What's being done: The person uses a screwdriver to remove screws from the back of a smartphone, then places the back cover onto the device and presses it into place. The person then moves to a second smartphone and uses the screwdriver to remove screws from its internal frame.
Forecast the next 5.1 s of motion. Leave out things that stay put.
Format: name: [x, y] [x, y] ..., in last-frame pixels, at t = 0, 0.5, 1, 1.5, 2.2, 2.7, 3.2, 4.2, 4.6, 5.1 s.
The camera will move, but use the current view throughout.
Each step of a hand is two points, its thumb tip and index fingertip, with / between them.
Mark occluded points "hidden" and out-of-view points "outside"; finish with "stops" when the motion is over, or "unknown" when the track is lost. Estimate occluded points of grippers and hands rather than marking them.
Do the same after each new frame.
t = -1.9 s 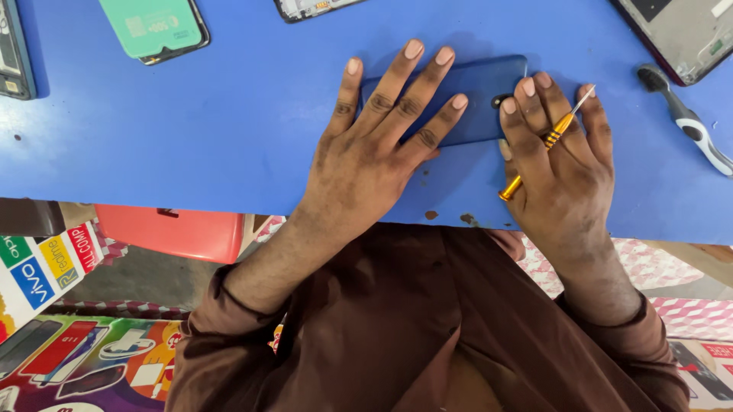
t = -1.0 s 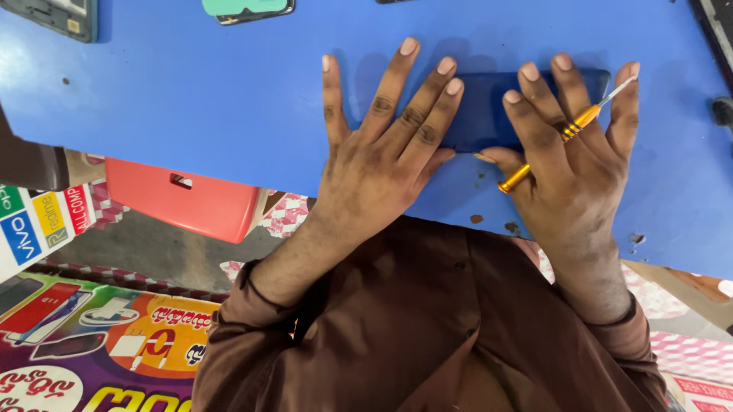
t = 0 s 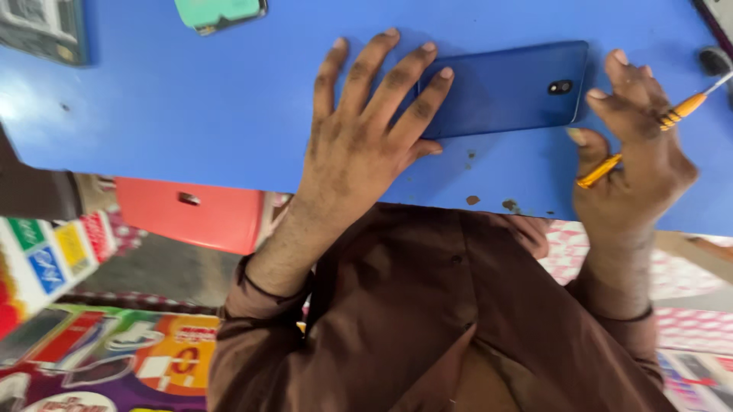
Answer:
blue smartphone: [502, 90] [527, 85] [518, 137] [526, 148] [517, 157] [525, 149] [517, 147] [530, 99] [514, 114] [532, 116]
orange precision screwdriver: [662, 125] [697, 96] [659, 131] [648, 147] [628, 180] [648, 149] [657, 133] [668, 145] [646, 176] [681, 174]
left hand: [436, 153]/[441, 76] [453, 125]/[436, 82] [465, 162]/[457, 121] [482, 167]/[483, 142] [502, 181]/[505, 161] [502, 175]/[507, 148] [487, 166]/[484, 125] [446, 95]/[433, 42] [449, 102]/[465, 81] [495, 161]/[481, 91]
right hand: [564, 120]/[589, 95] [568, 126]/[636, 61] [556, 138]/[578, 125] [523, 172]/[566, 136] [506, 186]/[538, 162] [508, 178]/[561, 144] [533, 161]/[581, 122] [525, 155]/[635, 97] [544, 159]/[552, 152] [556, 153]/[599, 142]

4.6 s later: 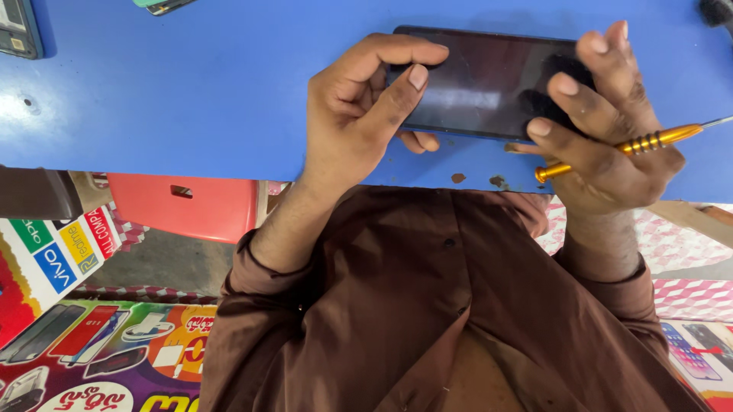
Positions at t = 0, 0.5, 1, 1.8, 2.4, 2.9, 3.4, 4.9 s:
blue smartphone: [493, 85] [513, 86] [505, 100] [468, 114] [402, 147] [30, 79] [6, 101] outside
orange precision screwdriver: [639, 145] [679, 142] [674, 146] [665, 166] [580, 160] [589, 110] [591, 101] hidden
left hand: [419, 76]/[436, 51] [473, 139]/[451, 61] [468, 145]/[464, 109] [456, 178]/[431, 35] [428, 178]/[433, 57] [200, 81]/[63, 47] [137, 77]/[9, 69] [150, 164]/[53, 155]
right hand: [529, 133]/[537, 125] [542, 126]/[588, 111] [535, 141]/[577, 116] [519, 164]/[561, 135] [468, 180]/[489, 148] [514, 152]/[522, 88] [522, 115]/[528, 82] unknown

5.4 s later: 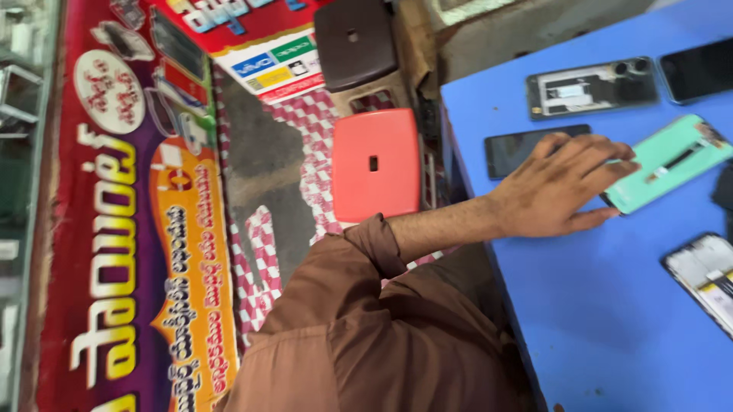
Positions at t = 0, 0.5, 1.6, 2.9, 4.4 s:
opened smartphone with exposed battery: [706, 278] [706, 278] [732, 279] [729, 279] [652, 354]
left hand: [612, 218]/[635, 168] [666, 293]/outside [664, 306]/[699, 294] [691, 288]/outside [690, 241]/[714, 241]
right hand: [682, 398]/[671, 382] [660, 406]/[645, 392] outside outside outside

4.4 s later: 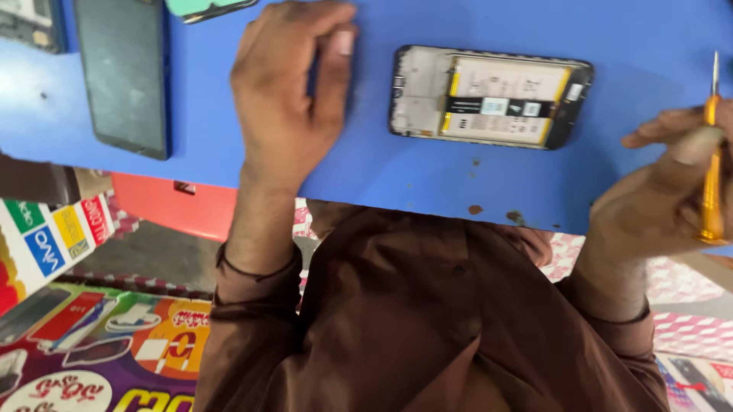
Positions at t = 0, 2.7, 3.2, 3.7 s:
orange precision screwdriver: [712, 149] outside outside outside
right hand: [698, 136]/[693, 117] [730, 31]/outside unknown

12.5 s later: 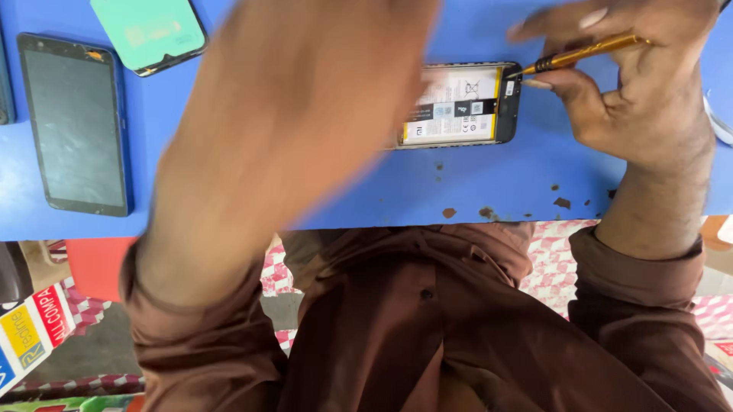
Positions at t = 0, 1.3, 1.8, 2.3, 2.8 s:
orange precision screwdriver: [578, 54] hidden hidden [545, 26] [608, 10]
opened smartphone with exposed battery: [441, 106] [441, 106] [441, 106] [441, 106] [446, 63]
left hand: [406, 101]/[422, 44] outside [401, 391]/[409, 375] [409, 147]/[425, 35] [406, 128]/[421, 22]

